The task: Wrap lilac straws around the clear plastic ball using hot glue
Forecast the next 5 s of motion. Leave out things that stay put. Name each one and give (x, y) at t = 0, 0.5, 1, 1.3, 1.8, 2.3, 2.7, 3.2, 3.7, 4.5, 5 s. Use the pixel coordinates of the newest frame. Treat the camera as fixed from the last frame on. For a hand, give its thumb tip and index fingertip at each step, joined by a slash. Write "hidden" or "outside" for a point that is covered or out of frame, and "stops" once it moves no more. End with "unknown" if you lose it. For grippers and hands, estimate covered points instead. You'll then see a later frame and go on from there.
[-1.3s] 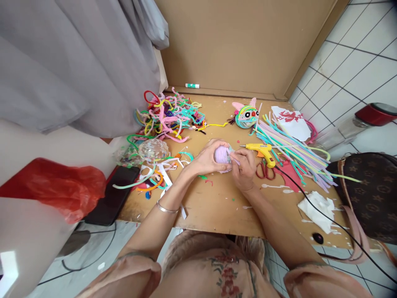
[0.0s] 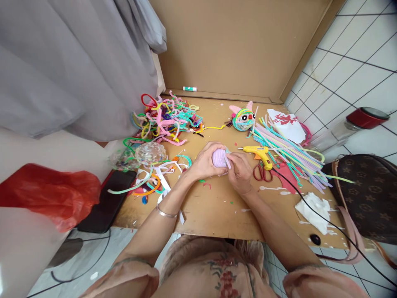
yellow hot glue gun: (258, 152) (257, 151) (255, 146) (252, 147) (251, 146) (251, 146) (251, 146) (251, 145) (254, 143) (251, 154) (254, 154)
right hand: (232, 162)/(225, 156) (253, 155)/(266, 153) (254, 152)/(262, 148) (250, 154)/(257, 151) (249, 154)/(256, 151) (249, 154)/(255, 152) (250, 155)/(255, 152) (250, 154)/(256, 153) (249, 152)/(257, 153) (238, 154)/(237, 151) (229, 160)/(230, 160)

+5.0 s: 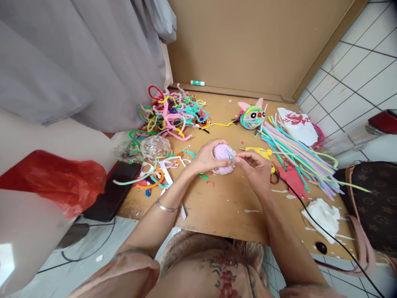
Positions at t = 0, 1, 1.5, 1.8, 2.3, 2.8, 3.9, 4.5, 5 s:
right hand: (236, 159)/(236, 159) (230, 163)/(233, 163) stops

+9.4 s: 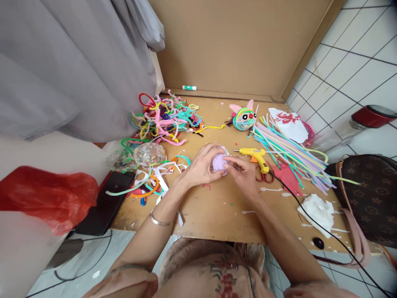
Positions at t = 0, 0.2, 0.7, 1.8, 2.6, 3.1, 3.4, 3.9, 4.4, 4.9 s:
right hand: (225, 166)/(221, 160) (225, 165)/(222, 160) (224, 165)/(225, 160) (225, 166)/(222, 160) (225, 165)/(222, 160) (225, 165)/(222, 160) (225, 165)/(222, 160) (225, 166)/(222, 159) (226, 164)/(223, 159) (243, 152)/(244, 150)

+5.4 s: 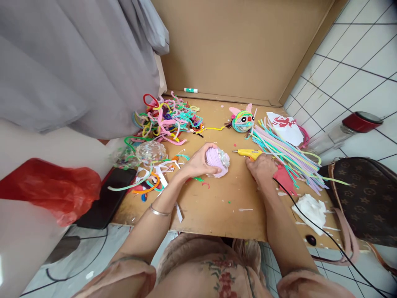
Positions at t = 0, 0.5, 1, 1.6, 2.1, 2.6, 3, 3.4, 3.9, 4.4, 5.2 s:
yellow hot glue gun: (252, 154) (257, 143) (246, 148) (247, 147) (247, 147) (247, 148) (247, 148) (255, 144) (252, 156) (256, 157) (256, 157)
right hand: (249, 158)/(261, 158) (253, 152)/(260, 155) (246, 156)/(254, 160) (247, 156)/(256, 162) (248, 156)/(259, 163) (248, 156)/(259, 162) (248, 156)/(259, 163) (251, 153)/(259, 157) (246, 152)/(246, 152) (222, 156)/(223, 156) (222, 158)/(223, 159)

